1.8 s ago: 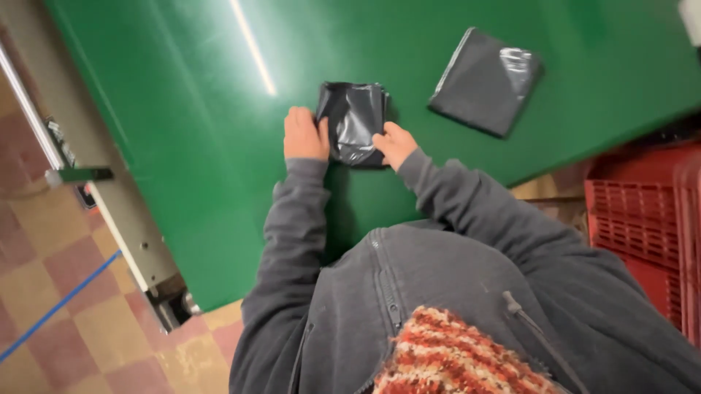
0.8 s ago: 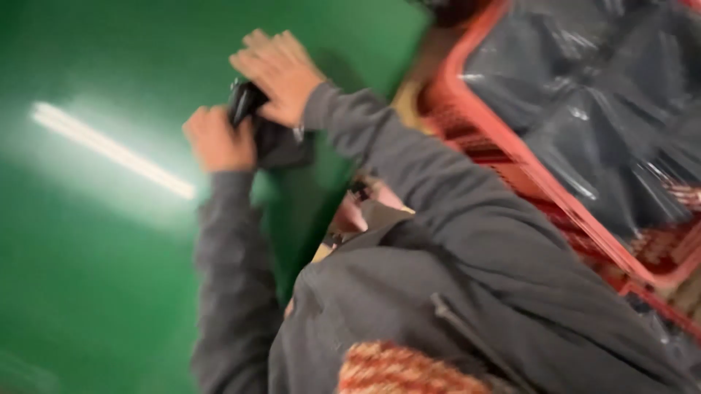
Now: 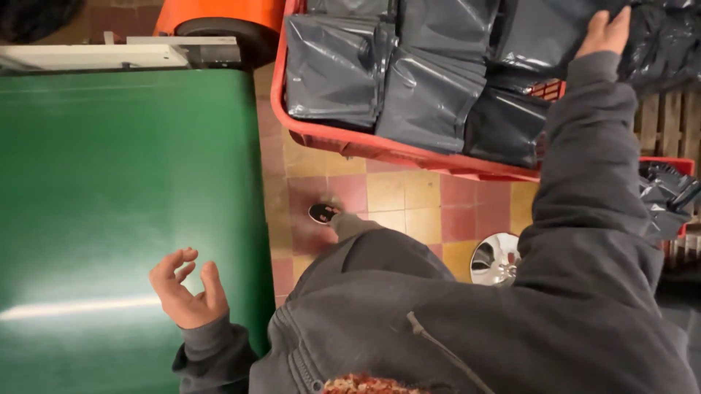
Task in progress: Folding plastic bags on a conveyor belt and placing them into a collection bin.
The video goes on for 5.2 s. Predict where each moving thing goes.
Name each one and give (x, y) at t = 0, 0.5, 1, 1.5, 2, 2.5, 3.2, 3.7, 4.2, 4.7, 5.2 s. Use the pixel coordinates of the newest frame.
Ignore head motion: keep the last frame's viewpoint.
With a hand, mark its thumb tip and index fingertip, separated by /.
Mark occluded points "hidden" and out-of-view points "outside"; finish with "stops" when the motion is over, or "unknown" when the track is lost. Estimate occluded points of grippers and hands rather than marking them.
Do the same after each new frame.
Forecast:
dark gray plastic bag: (542, 33) outside hidden hidden hidden hidden hidden hidden hidden hidden hidden
dark gray plastic bag: (542, 39) outside hidden hidden hidden hidden hidden hidden hidden hidden hidden
dark gray plastic bag: hidden hidden (21, 254) (136, 235) (110, 322) (146, 188) (114, 224) (125, 244) (165, 243) (190, 210) (143, 268)
dark gray plastic bag: hidden hidden (118, 381) (118, 381) (118, 381) (118, 381) (118, 381) (118, 381) (118, 381) (118, 381) (145, 357)
left hand: (207, 263)/(180, 251) (216, 271)/(195, 265) (249, 276)/(218, 271) (267, 285)/(222, 276) (181, 389)/(181, 377) (57, 240)/(54, 240) (57, 262)/(78, 243) (114, 297)/(112, 283) (205, 275)/(212, 270) (163, 233)/(160, 236) outside
right hand: (605, 6)/outside outside unknown

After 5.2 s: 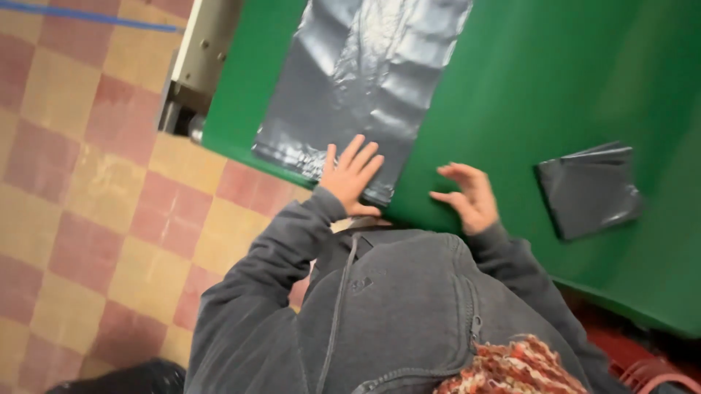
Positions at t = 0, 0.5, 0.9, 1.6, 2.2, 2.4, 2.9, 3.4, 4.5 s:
dark gray plastic bag: (589, 192) (589, 192) (589, 192) (589, 192) (589, 192) (589, 192) (589, 192) (589, 192) (607, 247)
dark gray plastic bag: (361, 82) (369, 60) (415, 87) (412, 91) (395, 84) (392, 85) (402, 114) (419, 111) (501, 176)
left hand: (382, 209)/(382, 158) (345, 175)/(343, 162) (304, 140)/(305, 127) outside (325, 2)/(347, 14) (337, 78)/(326, 33) (375, 79)/(378, 86) (433, 82)/(421, 68) (598, 233)/(610, 219)
right hand: (454, 195)/(458, 167) (369, 176)/(364, 154) (454, 185)/(458, 175) (478, 34)/(497, 14) (450, 97)/(447, 87) (440, 109)/(438, 90) (397, 143)/(397, 131) (441, 134)/(442, 138) (599, 235)/(630, 221)

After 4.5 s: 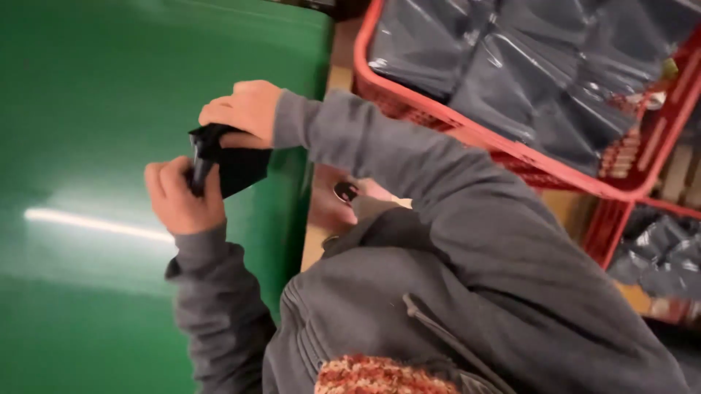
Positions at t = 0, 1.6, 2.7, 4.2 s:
dark gray plastic bag: hidden outside (208, 116) (183, 123)
left hand: (218, 169)/(194, 167) (281, 189)/(268, 181) (311, 217)/(281, 198) (104, 178)/(145, 140)
right hand: (232, 149)/(209, 124) (577, 14)/outside (330, 76)/(342, 51) (124, 65)/(104, 61)

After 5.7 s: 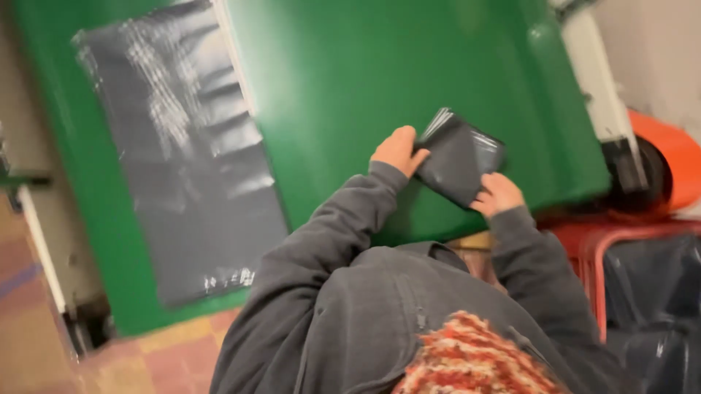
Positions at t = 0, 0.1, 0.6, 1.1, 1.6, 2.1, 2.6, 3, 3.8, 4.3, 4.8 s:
dark gray plastic bag: (458, 156) (431, 163) (431, 163) (431, 163) (431, 163) (431, 163) (431, 163) (431, 163) (431, 163) (431, 163) (413, 170)
dark gray plastic bag: (181, 153) (181, 153) (183, 126) (167, 158) (206, 135) (212, 123) (182, 127) (149, 143) (225, 152) (365, 158) (421, 169)
left hand: (423, 151)/(406, 140) (395, 162)/(377, 142) (224, 269)/(194, 238) (169, 281)/(154, 265) (82, 129)/(84, 129) (95, 67)/(80, 58) (67, 108)/(125, 105) (105, 199)/(82, 177) (192, 139)/(176, 138) (332, 147)/(322, 138) (408, 152)/(388, 139)
right hand: (487, 177)/(488, 175) (524, 172)/(516, 164) (245, 222)/(232, 194) (226, 238)/(212, 229) (253, 114)/(248, 94) (213, 58)/(213, 30) (201, 117)/(186, 111) (195, 151)/(179, 142) (250, 162)/(247, 158) (393, 157)/(422, 145) (437, 167)/(474, 152)

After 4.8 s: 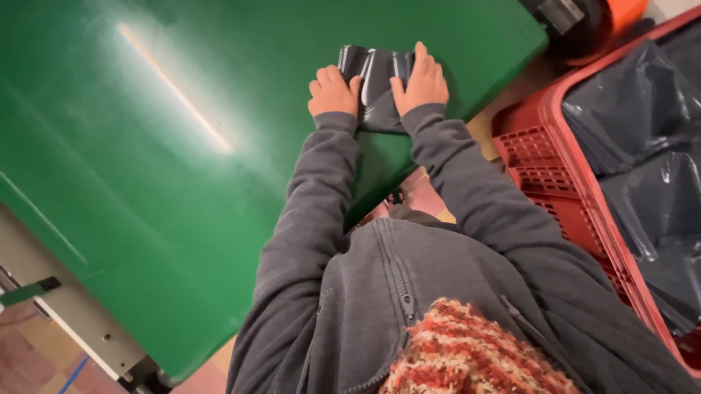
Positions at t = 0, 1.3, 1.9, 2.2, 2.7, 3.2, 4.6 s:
dark gray plastic bag: (378, 88) outside outside hidden hidden hidden hidden
dark gray plastic bag: hidden hidden hidden (270, 7) (270, 7) (352, 96) (314, 76)
left hand: (360, 77)/(335, 75) (461, 168)/(474, 144) (423, 187)/(423, 169) (426, 196)/(418, 177) (403, 217)/(391, 182) (395, 208)/(388, 198) (232, 84)/(272, 71)
right hand: (393, 78)/(422, 42) (649, 223)/(681, 209) (652, 219)/(674, 184) outside (456, 91)/(475, 58) (472, 108)/(490, 97) (321, 13)/outside

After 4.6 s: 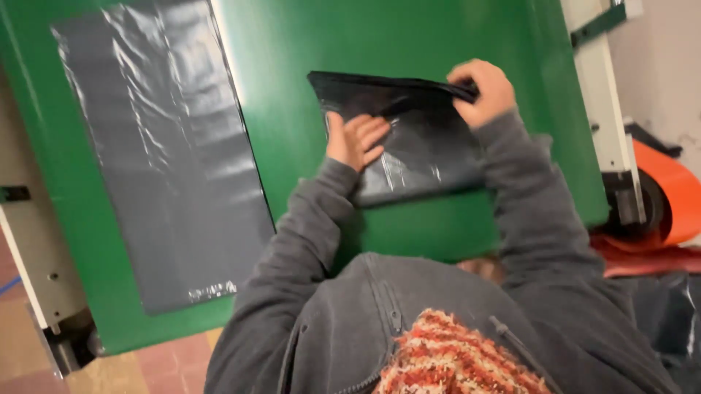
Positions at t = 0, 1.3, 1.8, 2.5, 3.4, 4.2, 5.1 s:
dark gray plastic bag: (407, 137) (454, 173) (424, 173) stops
dark gray plastic bag: (162, 153) (162, 153) (162, 153) (133, 187) (205, 159) (166, 191) (241, 182)
left hand: (338, 111)/(374, 115) (424, 163)/(416, 174) (309, 241)/(278, 212) (190, 294)/(177, 283) (103, 121)/(98, 120) (74, 215)/(53, 195) (200, 179)/(184, 177)
right hand: (457, 96)/(457, 82) (474, 201)/(473, 195) (415, 220)/(420, 203) (218, 266)/(206, 262) (203, 101)/(199, 69) (217, 204)/(202, 201) (264, 189)/(261, 189)

